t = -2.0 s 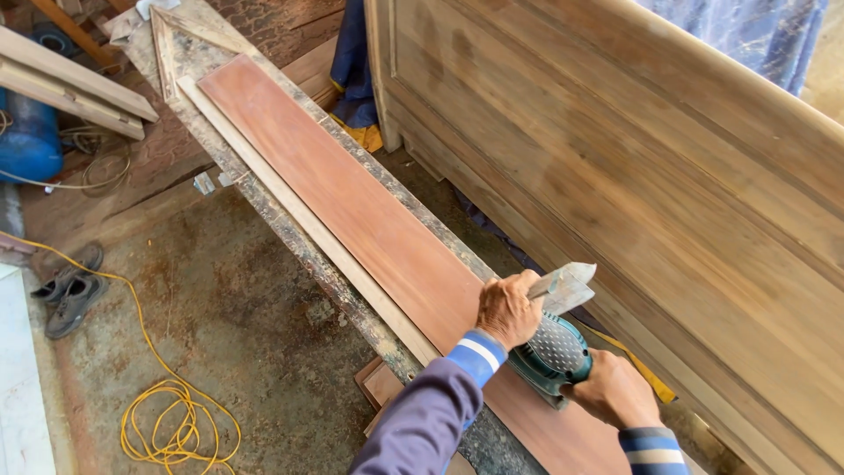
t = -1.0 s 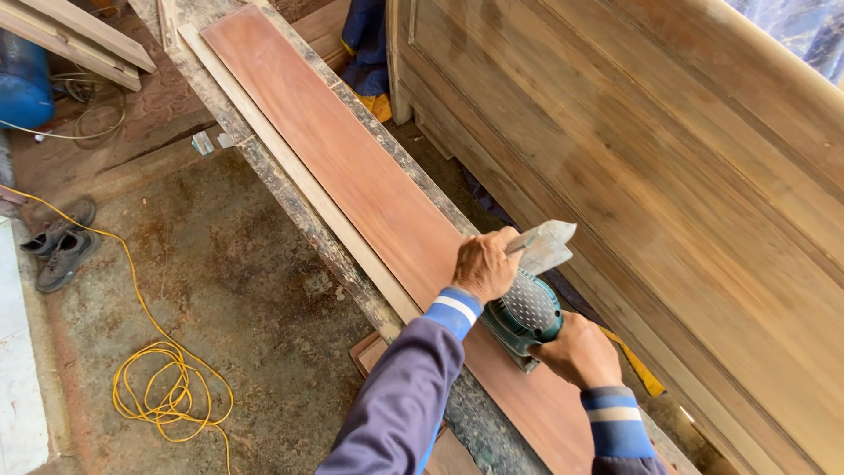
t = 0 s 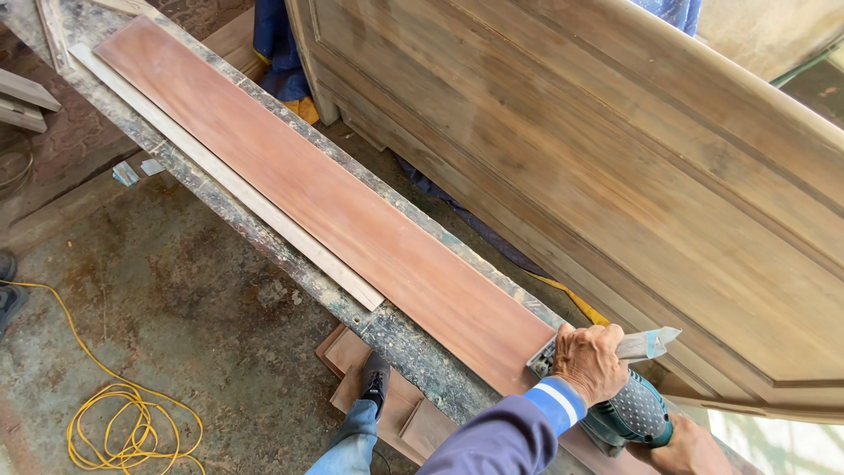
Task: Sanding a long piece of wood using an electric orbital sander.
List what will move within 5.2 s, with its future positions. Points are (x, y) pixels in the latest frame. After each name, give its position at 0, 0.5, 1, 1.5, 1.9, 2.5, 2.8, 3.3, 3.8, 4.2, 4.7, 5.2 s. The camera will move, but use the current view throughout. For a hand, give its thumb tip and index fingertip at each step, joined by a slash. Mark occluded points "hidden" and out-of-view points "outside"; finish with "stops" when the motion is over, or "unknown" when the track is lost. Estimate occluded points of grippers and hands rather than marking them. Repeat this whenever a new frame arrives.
teal electric orbital sander: (625, 408) (540, 329) (423, 241) (335, 204) (327, 213) (467, 311) (553, 365) (632, 425) (549, 381) (449, 323) (348, 245) (328, 239)
folded gray sandpaper pieces: (646, 344) (550, 261) (427, 175) (334, 140) (324, 149) (472, 242) (560, 295) (639, 358) (556, 315) (453, 253) (353, 179) (332, 176)
left hand: (620, 354)/(616, 346) (532, 273)/(525, 263) (410, 189)/(402, 184) (317, 152)/(315, 157) (305, 159)/(303, 158) (455, 254)/(447, 248) (539, 305)/(533, 300) (610, 372)/(608, 368) (531, 325)/(528, 323) (434, 264)/(430, 263) (329, 180)/(331, 187) (310, 176)/(310, 186)
right hand: (632, 446)/(644, 421) (549, 362)/(565, 347) (433, 273)/(451, 259) (344, 231)/(361, 214) (341, 243)/(356, 226) (476, 341)/(494, 317) (563, 397)/(578, 382) (634, 463)/(632, 393) (556, 418)/(569, 398) (461, 354)/(479, 343) (360, 274)/(379, 260) (342, 270)/(362, 258)

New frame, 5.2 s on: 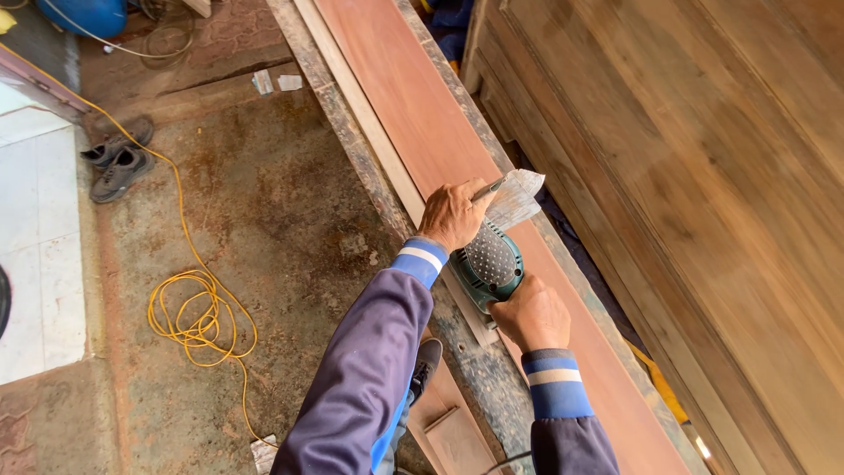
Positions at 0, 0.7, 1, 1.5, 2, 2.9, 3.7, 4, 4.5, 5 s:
teal electric orbital sander: (487, 263) (656, 455) outside outside outside outside (718, 416) (710, 414) outside outside
folded gray sandpaper pieces: (513, 197) (703, 388) outside outside outside outside (776, 373) (770, 371) outside outside
left hand: (491, 190)/(482, 197) (678, 383)/(670, 374) outside outside outside outside (743, 363)/(738, 362) (730, 358)/(728, 355) outside outside
right hand: (494, 304)/(515, 295) outside outside outside outside outside (726, 461)/(740, 444) (718, 459)/(730, 441) outside outside

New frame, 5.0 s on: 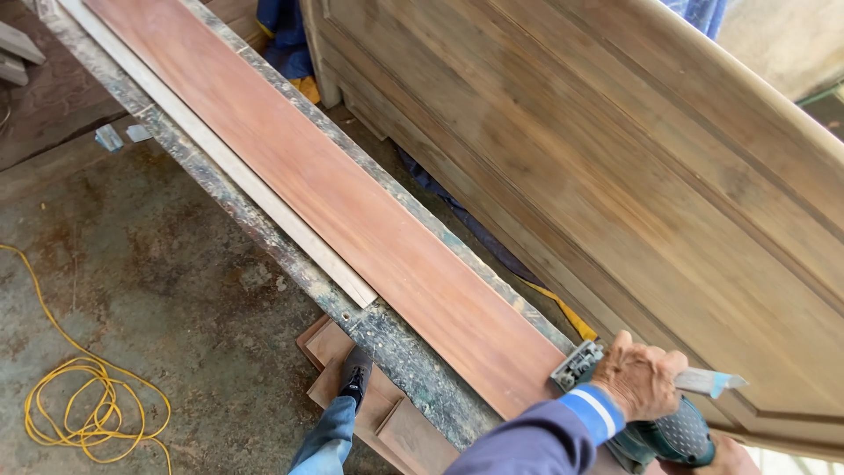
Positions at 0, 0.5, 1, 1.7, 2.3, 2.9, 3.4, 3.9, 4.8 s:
teal electric orbital sander: (666, 431) (521, 322) (429, 230) (458, 261) (605, 416) outside (558, 396) (495, 360) outside
folded gray sandpaper pieces: (705, 381) (550, 267) (451, 176) (481, 205) (640, 367) (700, 461) (593, 348) (522, 314) outside
left hand: (671, 379)/(672, 374) (521, 270)/(520, 265) (430, 177)/(424, 180) (459, 205)/(453, 205) (606, 365)/(608, 359) (674, 449)/(669, 450) (569, 342)/(567, 342) (505, 305)/(500, 309) outside
right hand: (668, 466)/(681, 444) (534, 354)/(549, 335) (442, 262)/(457, 246) (471, 293)/(486, 276) (611, 446)/(630, 429) outside (565, 430)/(573, 379) (525, 399)/(524, 388) outside

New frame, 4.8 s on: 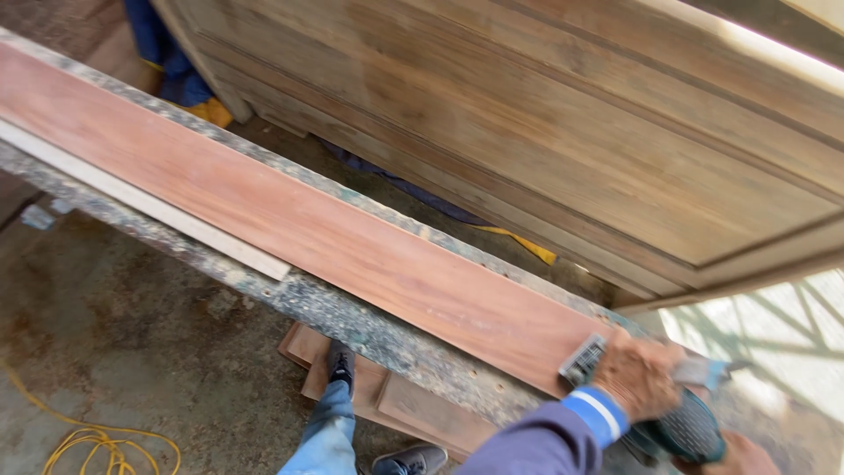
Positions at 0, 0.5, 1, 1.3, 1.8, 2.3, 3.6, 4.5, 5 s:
teal electric orbital sander: (677, 425) (641, 378) (499, 313) (382, 254) (255, 177) (312, 215) (755, 397) (750, 383) (722, 370)
folded gray sandpaper pieces: (704, 372) (674, 346) (495, 253) (384, 188) (256, 118) (323, 162) (780, 335) (767, 320) (730, 308)
left hand: (693, 376)/(674, 368) (649, 350)/(636, 350) (472, 257)/(469, 261) (363, 195)/(361, 198) (234, 122)/(238, 126) (299, 159)/(303, 167) (750, 335)/(751, 337) (737, 319)/(738, 325) (708, 316)/(710, 311)

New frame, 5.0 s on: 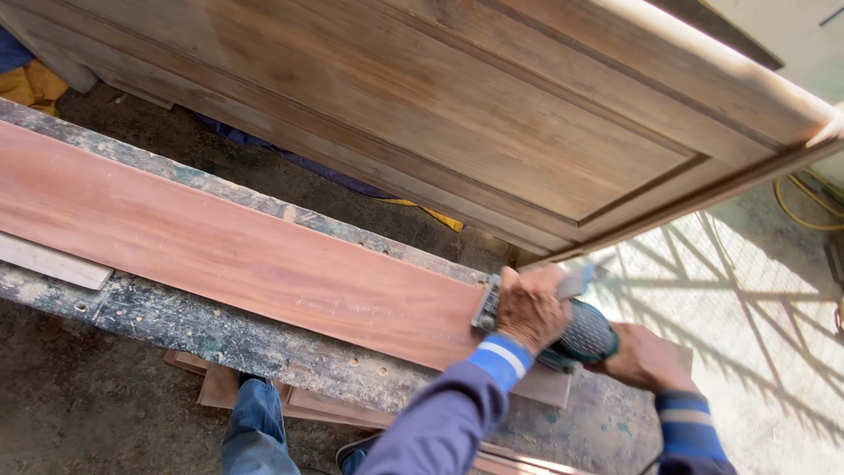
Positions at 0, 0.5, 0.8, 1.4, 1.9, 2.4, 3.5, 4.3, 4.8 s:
teal electric orbital sander: (576, 334) (491, 324) (568, 356) (545, 361) (501, 358) (626, 425) (451, 385) (586, 363) (590, 422)
folded gray sandpaper pieces: (578, 278) (490, 265) (567, 306) (541, 311) (499, 303) (640, 381) (464, 324) (650, 320) (655, 384)
left hand: (560, 287)/(562, 282) (469, 271)/(469, 275) (553, 299)/(548, 313) (533, 305)/(526, 320) (477, 309)/(474, 323) (609, 380)/(613, 382) (445, 323)/(439, 329) (632, 308)/(627, 306) (632, 371)/(630, 368)
right hand: (586, 366)/(600, 343) (510, 355)/(516, 329) (575, 385)/(586, 365) (553, 390)/(567, 368) (517, 388)/(528, 362) (625, 453)/(637, 432) (483, 421)/(481, 397) (572, 391)/(592, 388) (571, 455)/(593, 452)

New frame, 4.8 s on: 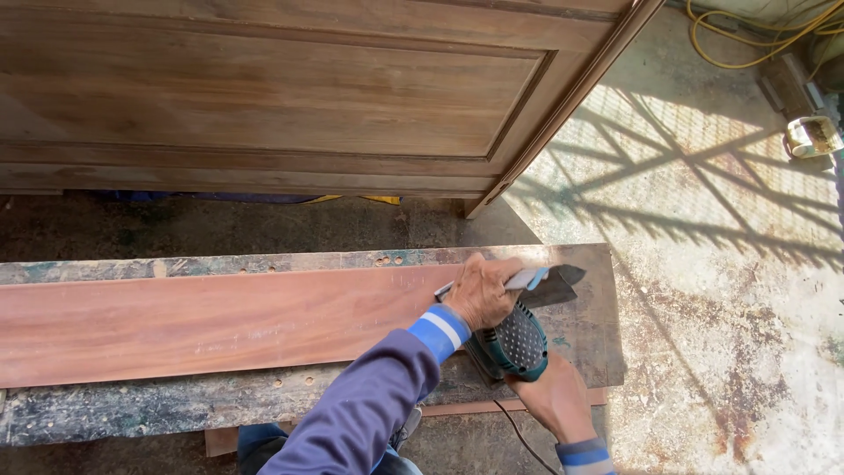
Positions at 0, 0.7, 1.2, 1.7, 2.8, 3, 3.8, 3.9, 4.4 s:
teal electric orbital sander: (510, 340) (506, 272) (470, 302) (488, 314) (479, 351) (441, 350) (529, 327) (521, 323) (399, 299)
folded gray sandpaper pieces: (547, 284) (539, 207) (497, 237) (523, 252) (508, 290) (465, 287) (562, 264) (548, 259) (401, 231)
left hand: (524, 280)/(523, 278) (520, 204)/(514, 205) (477, 232)/(469, 234) (503, 244)/(497, 247) (486, 289)/(484, 290) (447, 286)/(447, 289) (535, 265)/(534, 263) (525, 259)/(522, 259) (381, 235)/(378, 239)
right hand: (507, 376)/(532, 365) (506, 305)/(525, 312) (475, 335)/(495, 318) (489, 347)/(511, 335) (481, 381)/(502, 371) (448, 382)/(468, 367) (527, 361)/(549, 350) (521, 357)/(542, 344) (414, 330)/(438, 316)

